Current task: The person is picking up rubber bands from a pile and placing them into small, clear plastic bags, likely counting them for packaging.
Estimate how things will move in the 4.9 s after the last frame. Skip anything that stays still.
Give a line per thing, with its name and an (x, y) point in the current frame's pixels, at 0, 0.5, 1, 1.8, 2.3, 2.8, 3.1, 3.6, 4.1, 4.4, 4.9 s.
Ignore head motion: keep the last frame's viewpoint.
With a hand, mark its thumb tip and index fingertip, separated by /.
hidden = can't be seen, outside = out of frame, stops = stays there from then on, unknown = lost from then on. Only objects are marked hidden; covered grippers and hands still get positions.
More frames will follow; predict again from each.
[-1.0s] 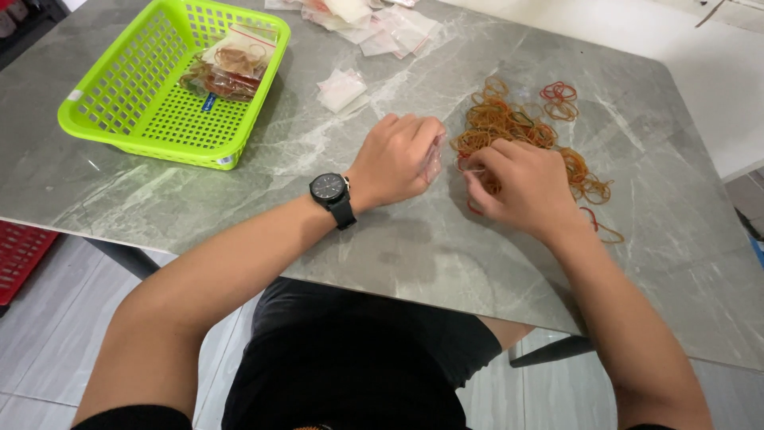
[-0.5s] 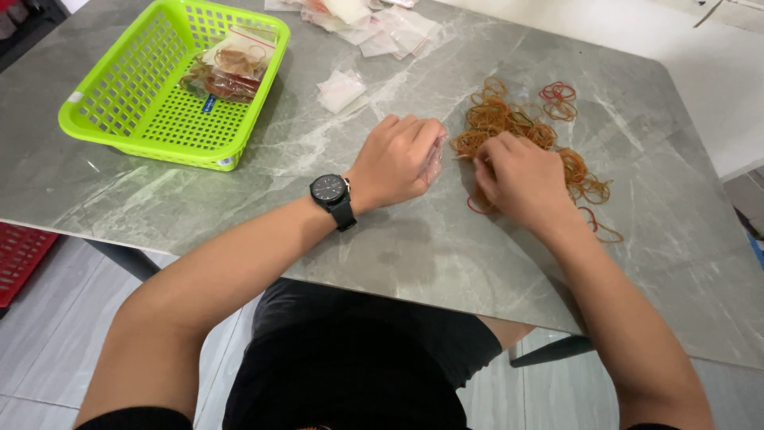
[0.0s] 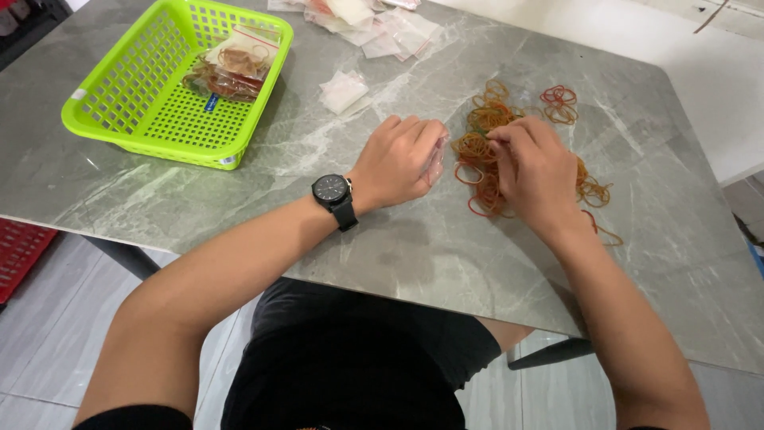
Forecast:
small clear plastic bag: (438, 158) (438, 159) (435, 160) (436, 166) (443, 170) (452, 196) (451, 181) (440, 172) (450, 197) (448, 186) (444, 178)
dark green rubber band: (480, 134) (469, 162) (446, 155) (443, 167) hidden hidden hidden hidden hidden hidden hidden
left hand: (435, 152)/(438, 148) (435, 154)/(437, 148) (437, 158)/(437, 143) (422, 165)/(438, 141) (434, 168)/(442, 149) (447, 173)/(450, 171) (443, 164)/(449, 159) (433, 157)/(441, 147) (450, 176)/(452, 175) (445, 173)/(451, 161) (443, 166)/(449, 161)
right hand: (496, 137)/(497, 141) (481, 149)/(483, 154) (472, 162)/(470, 165) (465, 170)/(459, 169) (441, 203)/(431, 174) (429, 211)/(440, 196) (439, 207)/(440, 189) (441, 202)/(431, 186) (431, 217)/(448, 211) (443, 206)/(444, 195) (489, 164)/(508, 146)

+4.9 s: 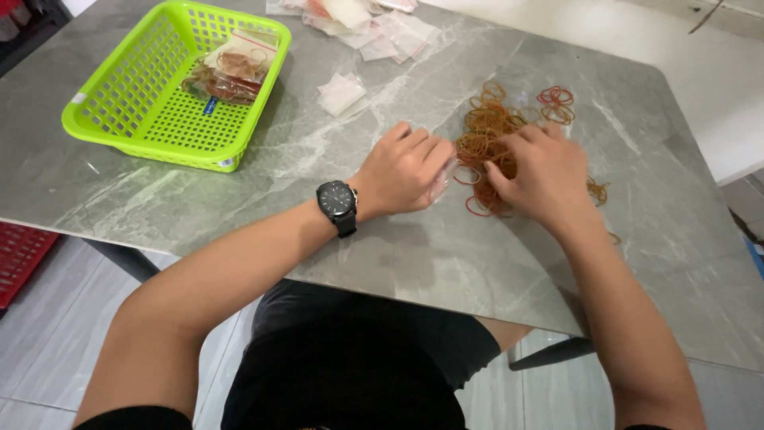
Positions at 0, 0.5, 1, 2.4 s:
right hand: (487, 165)/(505, 147) (494, 159)/(500, 153) (505, 130)/(507, 136) (449, 195)/(435, 188)

